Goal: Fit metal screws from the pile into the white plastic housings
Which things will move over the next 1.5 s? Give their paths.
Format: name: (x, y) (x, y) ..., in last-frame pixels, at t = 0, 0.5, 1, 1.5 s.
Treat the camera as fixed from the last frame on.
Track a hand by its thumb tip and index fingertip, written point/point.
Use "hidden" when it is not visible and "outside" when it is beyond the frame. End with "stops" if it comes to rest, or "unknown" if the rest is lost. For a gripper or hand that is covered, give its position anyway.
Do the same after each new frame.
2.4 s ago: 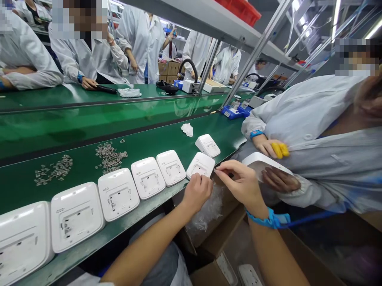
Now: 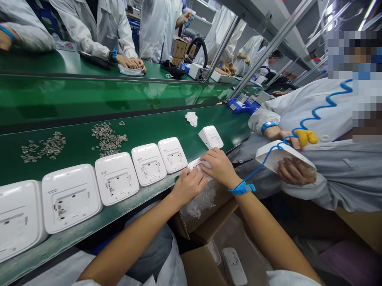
white plastic housing: (201, 168) (199, 162) (192, 150) (186, 145)
left hand: (201, 178)/(201, 181) (205, 184)/(205, 180) (184, 224)/(184, 220) (177, 227)/(171, 223)
right hand: (201, 162)/(202, 162) (197, 159)/(204, 161) (181, 158)/(189, 150) (177, 157)/(183, 150)

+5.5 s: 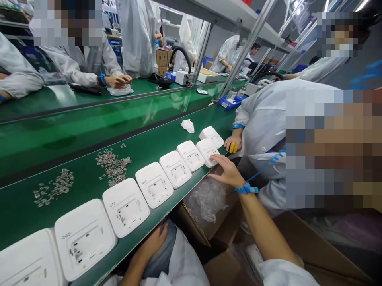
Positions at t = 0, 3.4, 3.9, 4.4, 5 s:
white plastic housing: (209, 152) (204, 226) (206, 228) (210, 222) (218, 190)
left hand: (166, 225)/(168, 217) (193, 207)/(204, 213) (191, 207)/(203, 205) (196, 209)/(206, 206) (229, 209)/(229, 188)
right hand: (209, 174)/(209, 158) (210, 212)/(202, 212) (211, 202)/(207, 199) (215, 208)/(212, 204) (229, 209)/(232, 182)

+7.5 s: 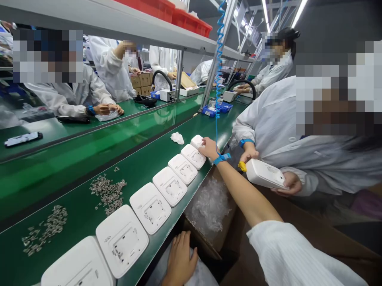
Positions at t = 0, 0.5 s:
white plastic housing: (199, 143) (209, 149)
right hand: (201, 149)/(202, 141) (212, 166)/(210, 152)

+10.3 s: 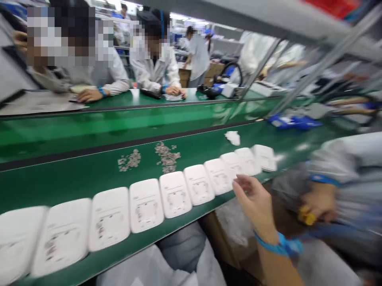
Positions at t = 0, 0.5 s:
right hand: (236, 182)/(238, 176) (238, 172)/(250, 162)

